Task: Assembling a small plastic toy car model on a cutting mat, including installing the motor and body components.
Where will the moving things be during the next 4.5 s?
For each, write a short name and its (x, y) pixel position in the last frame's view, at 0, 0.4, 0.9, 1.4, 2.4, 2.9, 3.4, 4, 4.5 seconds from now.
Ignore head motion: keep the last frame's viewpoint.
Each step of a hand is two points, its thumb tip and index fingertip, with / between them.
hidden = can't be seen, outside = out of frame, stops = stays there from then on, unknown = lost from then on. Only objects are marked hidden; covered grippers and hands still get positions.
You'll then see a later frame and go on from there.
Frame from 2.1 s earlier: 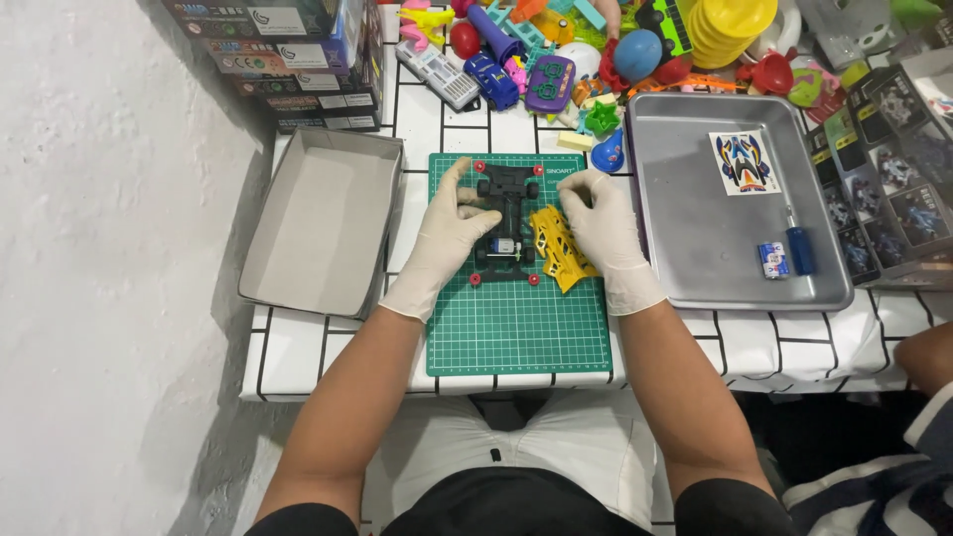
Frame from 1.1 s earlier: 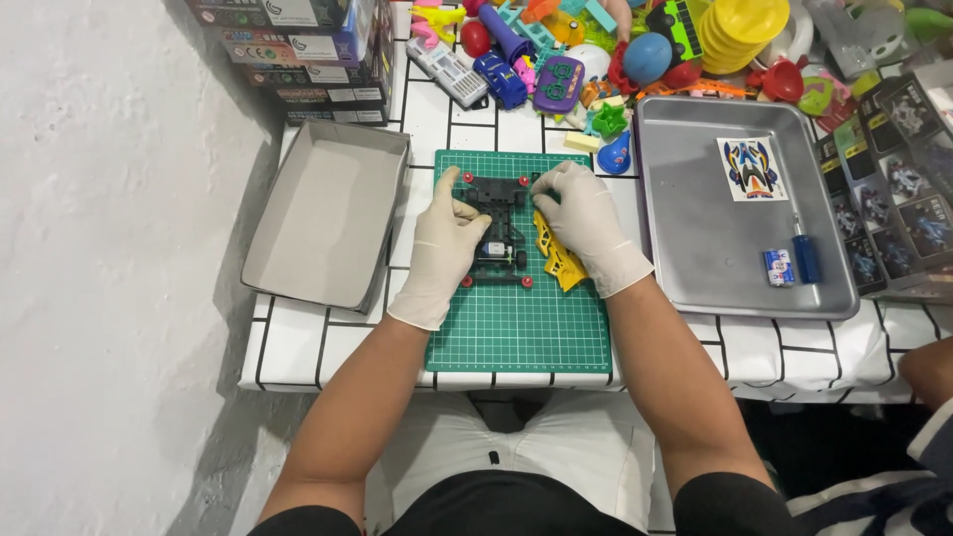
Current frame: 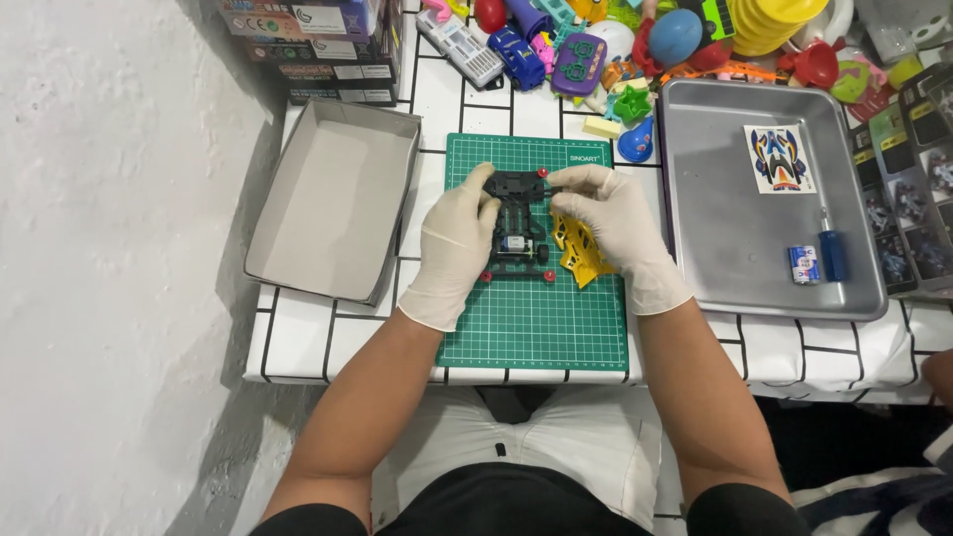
small black plastic retaining bar: (549, 192) (512, 196) (513, 203) (517, 205) (515, 212) stops
left hand: (497, 203)/(493, 169) (490, 206)/(507, 198) (487, 216)/(507, 205) (500, 218)/(511, 207) (499, 221)/(510, 209) (499, 220)/(512, 207) (506, 220)/(514, 206) stops
right hand: (545, 206)/(548, 181) (517, 208)/(518, 184) (523, 212)/(521, 191) (533, 212)/(528, 194) (533, 215)/(525, 200) (543, 215)/(531, 199) (538, 214)/(531, 203) (541, 219)/(530, 207) (539, 226)/(528, 206)

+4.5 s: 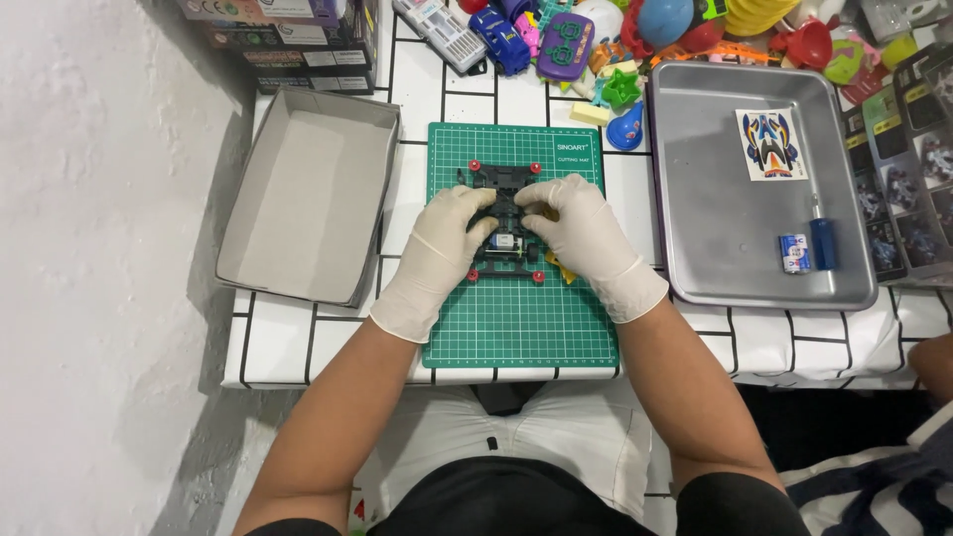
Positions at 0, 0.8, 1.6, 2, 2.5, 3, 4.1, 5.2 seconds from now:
yellow toy car body shell: (561, 268) (561, 268) (561, 268) (561, 268) (561, 268) (561, 268) (563, 229) (593, 226)
left hand: (497, 221)/(499, 199) (496, 222)/(496, 199) (497, 220)/(500, 193) (497, 217)/(495, 194) (495, 217)/(497, 191) (492, 212)/(495, 193) (493, 214)/(486, 194) (504, 204)/(461, 150)
right hand: (528, 220)/(516, 199) (530, 219)/(514, 201) (510, 211)/(506, 201) (511, 209)/(508, 200) (509, 207)/(505, 199) (571, 197)/(572, 163) (550, 278)/(586, 219) (583, 270)/(628, 213)

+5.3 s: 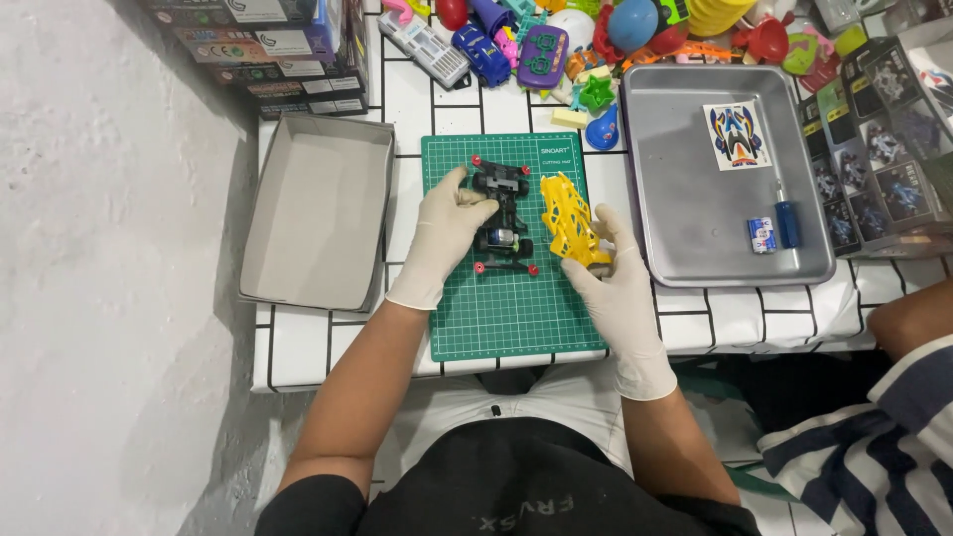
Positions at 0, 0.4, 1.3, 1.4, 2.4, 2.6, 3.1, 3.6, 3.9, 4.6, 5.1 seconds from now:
black toy car chassis with red rollers: (502, 217) (505, 221) (513, 224) (513, 223) (508, 221) (499, 207) (486, 182) stops
yellow toy car body shell: (572, 222) (561, 219) (522, 214) (519, 212) (501, 207) (488, 197) (475, 171) stops
left hand: (497, 205)/(464, 169) (503, 212)/(500, 184) (514, 213)/(516, 187) (511, 214)/(516, 186) (500, 209)/(502, 180) (484, 187)/(489, 164) (465, 152)/(481, 144) (480, 162)/(485, 153) (496, 173)/(492, 158) stops
right hand: (565, 264)/(604, 209) (559, 265)/(598, 209) (527, 268)/(548, 213) (526, 269)/(544, 217) (510, 259)/(527, 206) (521, 252)/(511, 202) (508, 208)/(498, 184) (513, 204)/(505, 181) (512, 203)/(503, 180) (508, 216)/(503, 184) (507, 215)/(504, 185)

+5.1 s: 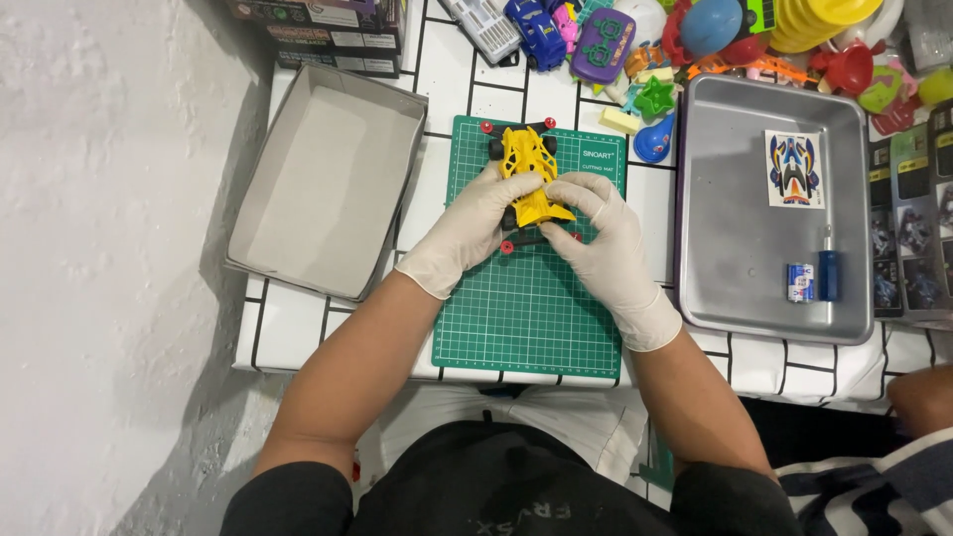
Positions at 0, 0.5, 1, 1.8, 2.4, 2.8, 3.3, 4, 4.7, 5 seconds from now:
black toy car chassis with red rollers: (529, 186) (527, 185) (476, 139) (482, 145) (509, 152) (504, 152) (510, 156) (512, 170) (520, 180) (523, 183)
yellow toy car body shell: (530, 176) (529, 175) (476, 125) (479, 132) (509, 142) (506, 142) (511, 147) (514, 159) (524, 167) (527, 169)
left hand: (548, 179)/(537, 161) (549, 185)/(538, 159) (494, 130)/(480, 105) (491, 132)/(479, 118) (529, 140)/(513, 131) (521, 136)/(506, 131) (525, 141)/(511, 137) (528, 147)/(518, 146) (536, 155)/(531, 153) (537, 156)/(533, 156)
right hand: (544, 224)/(548, 191) (543, 225)/(546, 194) (553, 197)/(549, 171) (516, 210)/(511, 204) (539, 229)/(538, 221) (535, 224)/(535, 225) (540, 214)/(536, 217) (536, 214)/(531, 226) (539, 207)/(537, 202) (538, 205)/(534, 202)

